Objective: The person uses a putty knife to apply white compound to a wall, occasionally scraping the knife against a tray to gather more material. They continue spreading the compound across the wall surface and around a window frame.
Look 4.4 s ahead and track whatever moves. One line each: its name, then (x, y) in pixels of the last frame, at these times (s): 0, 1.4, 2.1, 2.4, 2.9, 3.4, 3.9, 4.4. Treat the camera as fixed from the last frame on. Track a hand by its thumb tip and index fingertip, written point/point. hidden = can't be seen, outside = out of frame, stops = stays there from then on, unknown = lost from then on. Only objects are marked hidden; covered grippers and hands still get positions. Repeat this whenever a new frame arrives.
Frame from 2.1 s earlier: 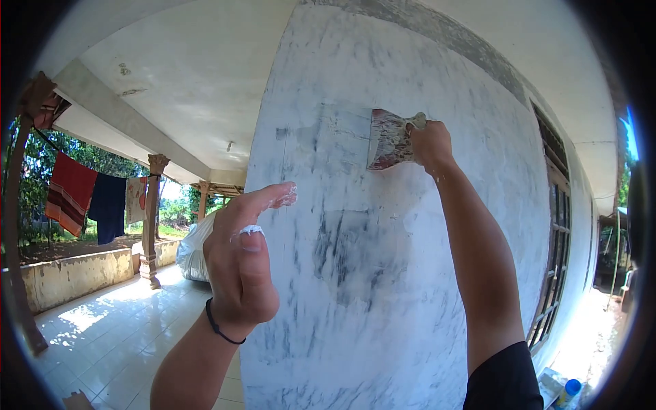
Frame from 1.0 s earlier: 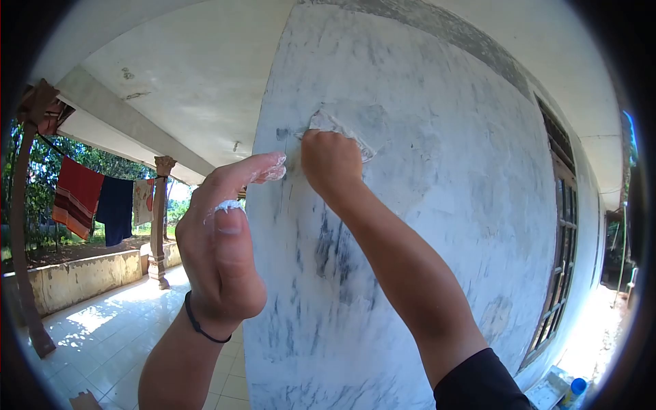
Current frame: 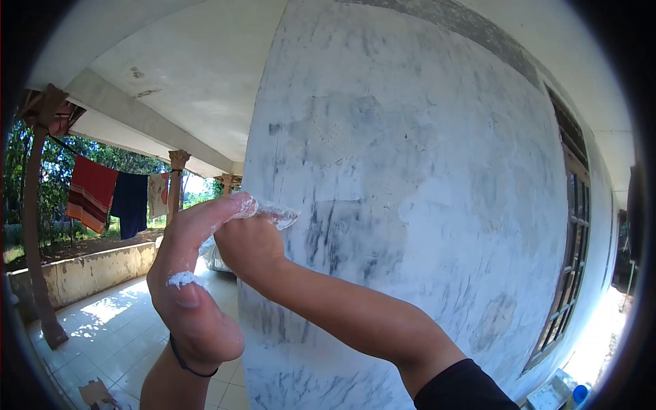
red plaster-covered putty knife: (272, 216) (559, 395) (551, 375) (543, 371) (532, 370) (523, 363) (520, 373) (518, 368)
left hand: (169, 283)/(226, 201) (530, 386)/(532, 387) (541, 360)/(543, 360) (536, 360)/(536, 360) (531, 371)/(529, 369) (528, 368)/(526, 368) (530, 369)/(529, 371) (530, 364)/(529, 364)
right hand: (233, 237)/(236, 235) (566, 392)/(562, 393) (559, 373)/(556, 374) (550, 368)/(547, 370) (536, 372)/(533, 373) (517, 372)/(525, 361) (518, 386)/(524, 372) (512, 378)/(521, 366)

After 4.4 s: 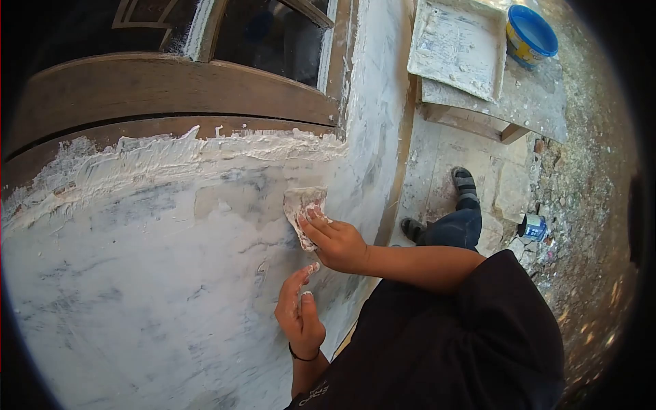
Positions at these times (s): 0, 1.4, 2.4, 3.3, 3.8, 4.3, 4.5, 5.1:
red plaster-covered putty knife: (304, 210) (346, 157) (310, 225) (330, 208) (330, 260) (373, 189) (320, 198) (338, 192)
left hand: (303, 294)/(304, 268) (319, 292)/(316, 259) (308, 308)/(299, 281) (306, 321)/(301, 298) (316, 314)/(314, 287) (374, 274)/(374, 241) (350, 294)/(352, 268) (320, 313)/(325, 294)
right hand: (320, 242)/(302, 220) (361, 180)/(347, 153) (325, 252)/(306, 236) (344, 235)/(329, 215) (351, 272)/(332, 259) (386, 183)/(380, 174) (330, 194)/(327, 185) (341, 203)/(342, 191)

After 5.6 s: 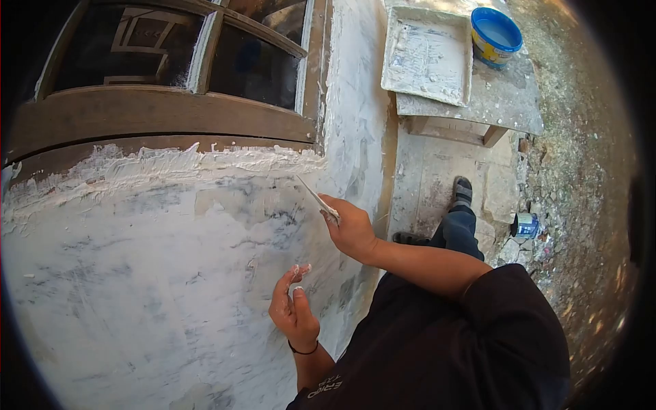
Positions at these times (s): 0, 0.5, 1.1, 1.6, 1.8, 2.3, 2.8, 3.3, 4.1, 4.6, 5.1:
red plaster-covered putty knife: (320, 202) (306, 250) (476, 81) (480, 69) (453, 65) (436, 78) (436, 77) (436, 75) (430, 79) stops
left hand: (296, 291)/(292, 266) (298, 281)/(291, 253) (408, 134)/(412, 108) (396, 43)/(400, 36) (415, 64)/(418, 60) (407, 85)/(408, 81) (404, 82)/(401, 78) (400, 84)/(400, 80) (397, 87)/(398, 83) (398, 77)/(399, 73) (410, 69)/(412, 67)
right hand: (326, 216)/(322, 195) (322, 264)/(302, 248) (490, 78)/(490, 83) (484, 67)/(485, 70) (457, 60)/(458, 62) (443, 76)/(438, 75) (442, 75)/(434, 74) (444, 73)/(438, 72) (436, 77)/(431, 76) stops

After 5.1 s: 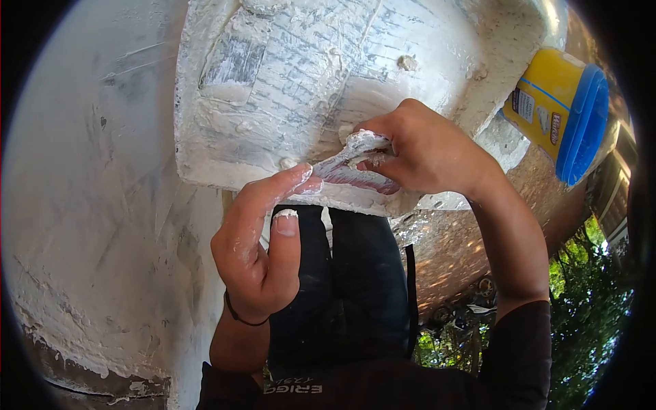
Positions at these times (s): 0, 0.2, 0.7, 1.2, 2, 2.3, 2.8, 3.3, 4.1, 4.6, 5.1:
red plaster-covered putty knife: (348, 169) (355, 161) (342, 206) (336, 205) (330, 199) (351, 197) (379, 161) (358, 165) (364, 173) (352, 165) (362, 175)
left hand: (283, 215)/(292, 173) (291, 208)/(301, 162) (241, 191)/(242, 135) (255, 197)/(260, 139) (244, 202)/(246, 145) (255, 203)/(265, 147) (274, 203)/(268, 141) (273, 201)/(268, 134) (264, 200)/(250, 137) (268, 202)/(250, 142) (255, 206)/(241, 145)
right hand: (372, 163)/(362, 145) (381, 170)/(367, 151) (363, 240)/(350, 208) (343, 243)/(339, 212) (349, 234)/(333, 200) (382, 212)/(372, 198) (403, 169)/(388, 149) (387, 167)/(369, 149) (391, 175)/(371, 161) (375, 163)/(358, 149) (388, 179)/(369, 163)

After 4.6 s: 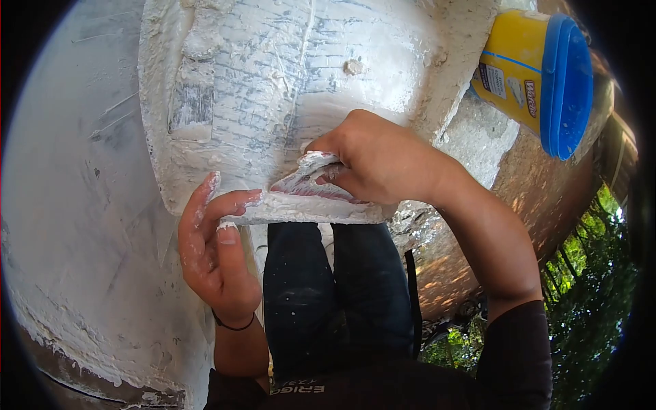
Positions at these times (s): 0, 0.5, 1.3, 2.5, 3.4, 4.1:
red plaster-covered putty knife: (314, 180) (323, 189) (310, 203) outside outside outside
right hand: (335, 175)/(317, 163) (350, 188)/(330, 175) (345, 205)/(330, 198) outside outside outside

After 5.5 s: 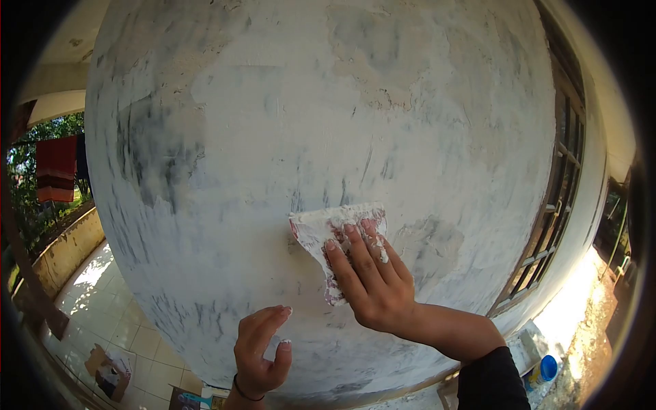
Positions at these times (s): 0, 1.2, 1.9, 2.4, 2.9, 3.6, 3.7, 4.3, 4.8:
red plaster-covered putty knife: (336, 238) (351, 252) (318, 206) (333, 221) (325, 227) (331, 217) (331, 223) (328, 282) (329, 227)
left hand: (286, 341)/(286, 314) (311, 391)/(290, 369) (249, 337)/(249, 319) (235, 324)/(235, 304) (249, 245)/(259, 217) (236, 273)/(245, 245) (230, 271)/(236, 243) (229, 287)/(239, 255) (234, 285)/(243, 259)
right hand: (342, 270)/(333, 244) (374, 248)/(360, 238) (340, 192)/(332, 183) (346, 250)/(333, 220) (319, 261)/(314, 235) (329, 251)/(320, 224) (322, 253)/(317, 227) (339, 311)/(322, 285) (323, 259)/(318, 234)

